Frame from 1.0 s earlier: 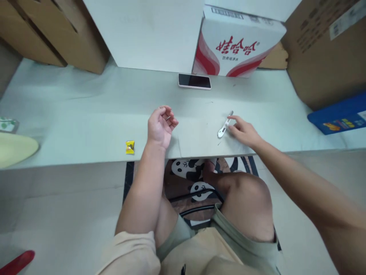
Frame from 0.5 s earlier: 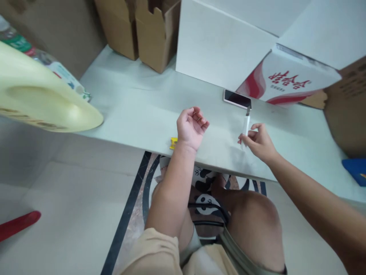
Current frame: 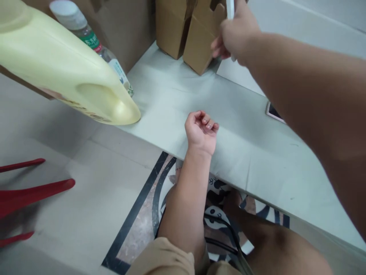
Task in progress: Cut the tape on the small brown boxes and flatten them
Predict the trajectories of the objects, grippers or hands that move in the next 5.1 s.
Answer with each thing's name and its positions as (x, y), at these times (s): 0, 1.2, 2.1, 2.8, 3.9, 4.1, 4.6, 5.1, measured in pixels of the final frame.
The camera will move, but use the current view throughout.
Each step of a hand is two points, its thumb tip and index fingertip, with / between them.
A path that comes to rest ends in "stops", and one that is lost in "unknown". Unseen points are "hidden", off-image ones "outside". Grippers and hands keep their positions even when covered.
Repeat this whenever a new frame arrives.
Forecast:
white utility knife: (230, 14) outside outside outside (362, 187) outside outside outside
small brown cardboard box: (204, 37) (277, 142) (257, 146) (306, 114) (251, 144) (255, 142) (262, 142) (267, 143)
left hand: (202, 112)/(202, 116) (275, 112)/(270, 122) (262, 121)/(268, 116) unknown
right hand: (226, 36)/(223, 14) (342, 177)/(363, 169) (354, 195)/(362, 173) (357, 204)/(352, 171) outside/(345, 176) outside outside outside/(356, 213)

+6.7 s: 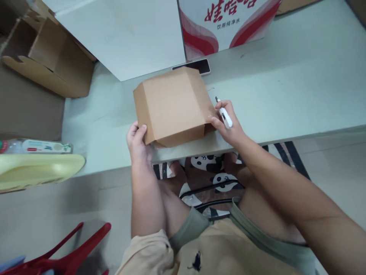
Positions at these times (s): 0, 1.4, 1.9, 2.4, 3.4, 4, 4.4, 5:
white utility knife: (224, 115) (255, 106) (256, 98) (246, 105) outside (280, 91) (258, 108) (260, 111)
small brown cardboard box: (174, 107) (191, 127) (178, 120) (173, 106) (353, 55) outside stops
right hand: (210, 118)/(214, 110) (238, 108)/(241, 104) (242, 88)/(248, 93) (226, 99)/(231, 101) (365, 105)/outside (266, 87)/(268, 82) (250, 109)/(247, 106) (251, 113)/(250, 109)

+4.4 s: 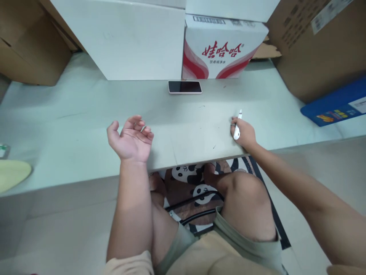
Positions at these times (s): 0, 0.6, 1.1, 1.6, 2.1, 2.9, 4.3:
white utility knife: (237, 128) (239, 130) (215, 117) (20, 61) outside (223, 139) (247, 135)
small brown cardboard box: (33, 47) (33, 47) (33, 47) (21, 42) (26, 64) (196, 125) (209, 127)
left hand: (112, 121)/(133, 118) (102, 123)/(120, 124) (71, 138)/(75, 137) (43, 151)/(40, 151) (41, 157)/(42, 155) (106, 120)/(128, 106) (167, 118)/(156, 95)
right hand: (232, 127)/(229, 125) (232, 130)/(231, 127) (205, 118)/(206, 117) (12, 62)/(36, 65) (9, 73)/(31, 82) (209, 129)/(201, 120) (231, 132)/(253, 109)

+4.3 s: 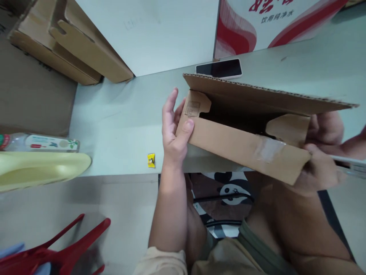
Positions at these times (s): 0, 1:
white utility knife: (349, 164) (287, 155)
small brown cardboard box: (252, 126) (223, 111)
right hand: (302, 148)/outside (264, 145)/(249, 134)

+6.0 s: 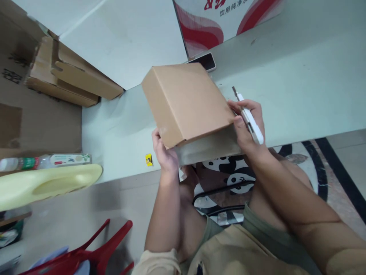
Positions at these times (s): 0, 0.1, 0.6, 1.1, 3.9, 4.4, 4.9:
white utility knife: (248, 118) (248, 116) (239, 119) (301, 136) (292, 133) (290, 136) (304, 132)
small brown cardboard box: (189, 105) (188, 104) (191, 110) (222, 132) hidden (261, 209) (245, 181)
left hand: (159, 138)/(164, 131) (153, 138)/(162, 128) (168, 147)/(171, 134) (170, 174)/(175, 149) unknown
right hand: (232, 121)/(236, 105) (229, 125)/(239, 102) (214, 139)/(229, 105) (258, 169)/(279, 116) (279, 148)/(264, 129) (263, 153)/(258, 150) (277, 144)/(264, 139)

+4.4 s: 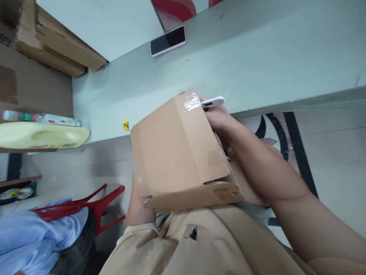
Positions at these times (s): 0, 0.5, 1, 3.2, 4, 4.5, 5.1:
white utility knife: (210, 102) (217, 98) (224, 86) (199, 91) stops
small brown cardboard box: (182, 153) (181, 137) (164, 117) (146, 140) (165, 113) (180, 74) outside
right hand: (187, 113)/(189, 113) (190, 103)/(194, 104) (209, 88)/(212, 77) (174, 131)/(173, 105) (201, 86)/(204, 80) (227, 65)/(225, 73) (343, 10)/outside

